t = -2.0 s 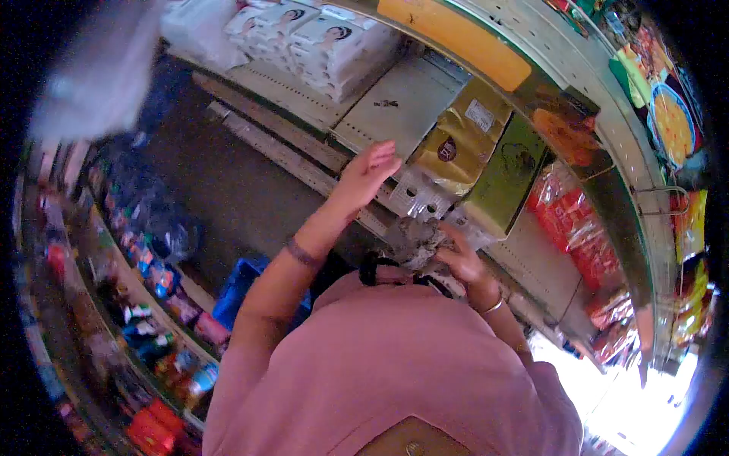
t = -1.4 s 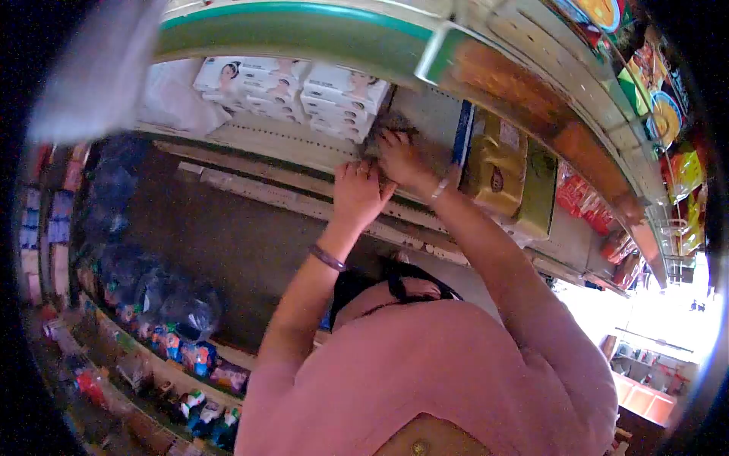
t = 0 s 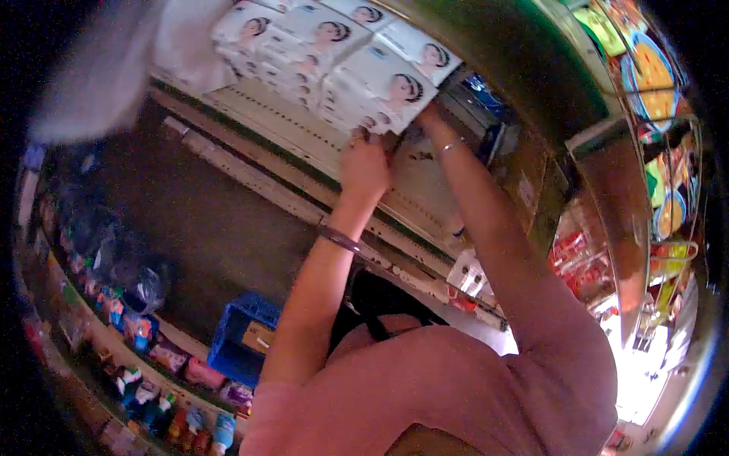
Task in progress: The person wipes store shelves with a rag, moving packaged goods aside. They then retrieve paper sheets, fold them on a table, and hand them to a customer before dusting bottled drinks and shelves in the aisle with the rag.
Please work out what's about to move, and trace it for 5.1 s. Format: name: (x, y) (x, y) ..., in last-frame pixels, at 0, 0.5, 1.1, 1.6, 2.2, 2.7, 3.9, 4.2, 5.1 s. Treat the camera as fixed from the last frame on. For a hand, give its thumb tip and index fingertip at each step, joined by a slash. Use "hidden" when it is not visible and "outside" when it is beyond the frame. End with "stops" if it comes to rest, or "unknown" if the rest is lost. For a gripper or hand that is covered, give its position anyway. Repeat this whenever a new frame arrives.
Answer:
gray rag: hidden (435, 100) (434, 96) (438, 95) (436, 116) (444, 109) (463, 124) (413, 175) (409, 141)
left hand: (389, 156)/(375, 139) (392, 159)/(377, 143) (387, 159)/(378, 144) (385, 157)/(375, 143) (390, 156)/(379, 141) (389, 159)/(378, 145) (387, 160)/(381, 146) (361, 157)/(366, 147) (294, 282)/(294, 273)
right hand: (394, 97)/(405, 79) (413, 108)/(415, 92) (419, 107)/(422, 94) (430, 109)/(428, 92) (442, 123)/(444, 109) (443, 125)/(440, 112) (453, 134)/(452, 125) (414, 190)/(394, 168) (411, 159)/(396, 140)

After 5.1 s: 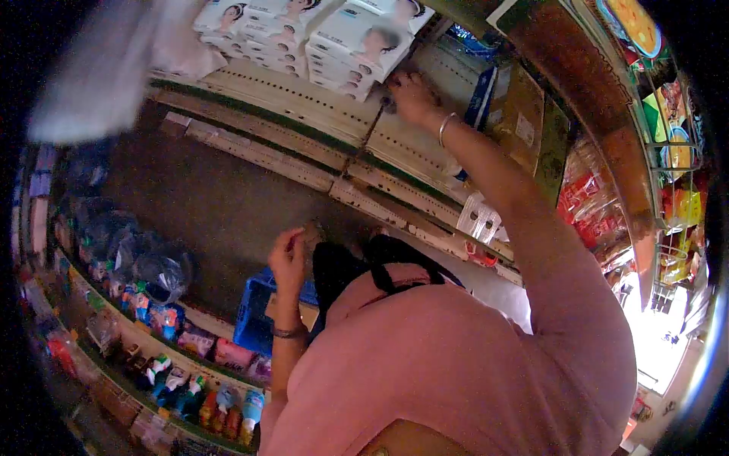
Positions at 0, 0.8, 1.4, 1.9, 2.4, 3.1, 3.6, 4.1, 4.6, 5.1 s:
gray rag: (399, 91) (388, 122) (388, 112) (387, 118) (382, 114) (417, 111) (416, 96) (454, 118) (413, 104) (415, 129)
left hand: (300, 238)/(299, 229) (280, 258)/(277, 249) (286, 257)/(284, 248) (288, 254)/(285, 246) (287, 255)/(283, 245) (286, 255)/(283, 246) (275, 264)/(273, 255) (276, 263)/(275, 255) stops
right hand: (403, 107)/(387, 91) (400, 136)/(366, 128) (392, 131)/(361, 119) (389, 131)/(357, 122) (389, 136)/(356, 123) (420, 100)/(418, 90) (422, 109)/(429, 80) (447, 96)/(438, 92) (398, 116)/(399, 99) (401, 151)/(401, 137)

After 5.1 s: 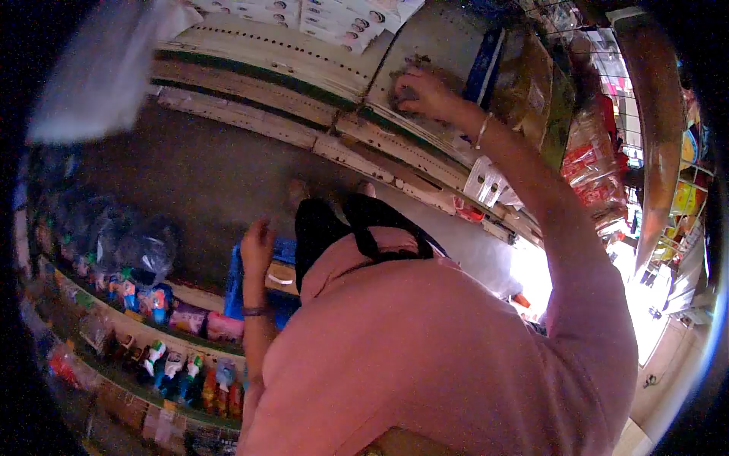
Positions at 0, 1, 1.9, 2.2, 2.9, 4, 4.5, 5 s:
gray rag: (419, 84) (405, 83) (572, 167) (558, 188) (556, 176) (516, 158) (515, 116) (510, 65)
gold tissue pack: (524, 91) (524, 91) (524, 91) (522, 133) (511, 100) (464, 74) (473, 72) (473, 72)
green tissue pack: (557, 120) (557, 120) (557, 120) (538, 160) (549, 143) (515, 121) (533, 135) (533, 135)
flat blue package: (484, 66) (484, 66) (484, 66) (524, 107) (507, 74) hidden hidden hidden
left hand: (271, 230)/(266, 220) (277, 222)/(273, 214) (411, 148)/(412, 125) (539, 142)/(514, 109) (526, 119)/(508, 99) (447, 57)/(429, 58) (522, 142)/(516, 87) (513, 187)/(543, 160)
right hand: (403, 108)/(403, 93) (380, 93)/(390, 74) (596, 167)/(587, 153) (568, 169)/(560, 161) (555, 152)/(547, 146) (525, 139)/(511, 127) (506, 126)/(520, 112) (514, 78)/(516, 73)

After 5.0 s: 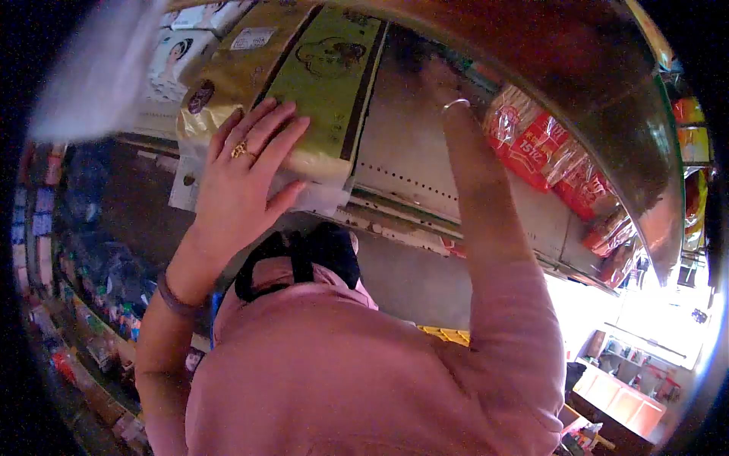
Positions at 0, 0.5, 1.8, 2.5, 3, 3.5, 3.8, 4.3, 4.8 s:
gray rag: (412, 55) (405, 50) (417, 92) (398, 118) (426, 115) (453, 113) (468, 112) (395, 60) (373, 96)
gold tissue pack: (233, 71) (233, 71) (233, 71) (230, 90) (265, 79) (327, 86) (326, 85) (315, 93) (315, 93)
green tissue pack: (321, 97) (321, 97) (321, 97) (319, 97) (351, 106) (402, 109) (399, 130) stops
left hand: (295, 181)/(305, 123) (287, 177)/(295, 122) (290, 173)/(300, 120) (177, 88)/(202, 88) (214, 64)/(240, 63) (291, 69)/(307, 72) (285, 72)/(295, 74) (348, 167)/(375, 153) (339, 174)/(366, 161)
right hand: (421, 67)/(426, 62) (411, 62)/(413, 58) (426, 107)/(420, 95) (402, 91)/(387, 89) (403, 100)/(389, 91) (444, 114)/(436, 106) (488, 108)/(488, 99) (407, 63)/(419, 53) (381, 116)/(379, 95)

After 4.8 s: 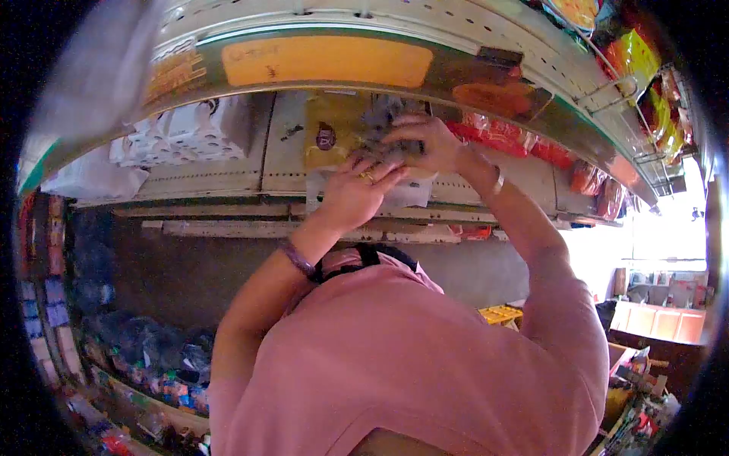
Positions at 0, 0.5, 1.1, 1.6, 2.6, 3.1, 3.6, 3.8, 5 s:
gray rag: (390, 125) (364, 135) (331, 149) (354, 228) (539, 288) hidden hidden hidden hidden
left hand: (380, 187)/(398, 173) (352, 216)/(359, 201) (315, 208)/(321, 189) (318, 182)/(326, 158) (440, 338)/(461, 312) unknown
right hand: (400, 139)/(392, 124) (358, 74)/(349, 61) (348, 172)/(330, 147) (366, 244)/(364, 214) (563, 278)/(582, 247) unknown

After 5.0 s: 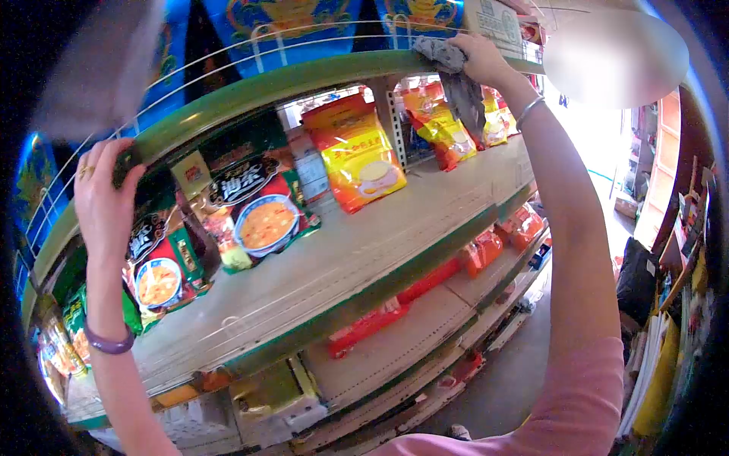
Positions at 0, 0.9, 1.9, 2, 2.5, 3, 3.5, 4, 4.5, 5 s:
gray rag: (453, 71) (522, 65) (173, 272) (158, 295) (369, 403) (403, 408) (402, 399) (404, 411) (409, 417) (405, 412)
left hand: (129, 166)/(122, 143) (127, 174)/(127, 136) (117, 284)/(92, 246) (121, 305)/(94, 263) (375, 412)/(365, 394) (369, 414)/(369, 411) (373, 408)/(370, 402) (402, 422)/(393, 407) (404, 428)/(399, 419) (420, 419)/(401, 417)
right hand: (468, 60)/(448, 43) (519, 55)/(532, 43) (148, 210)/(147, 174) (133, 234)/(130, 200) (379, 411)/(355, 404) (442, 386)/(435, 382) (437, 392)/(428, 382) (420, 412)/(405, 403) (431, 412)/(422, 403) (415, 400)/(404, 391)

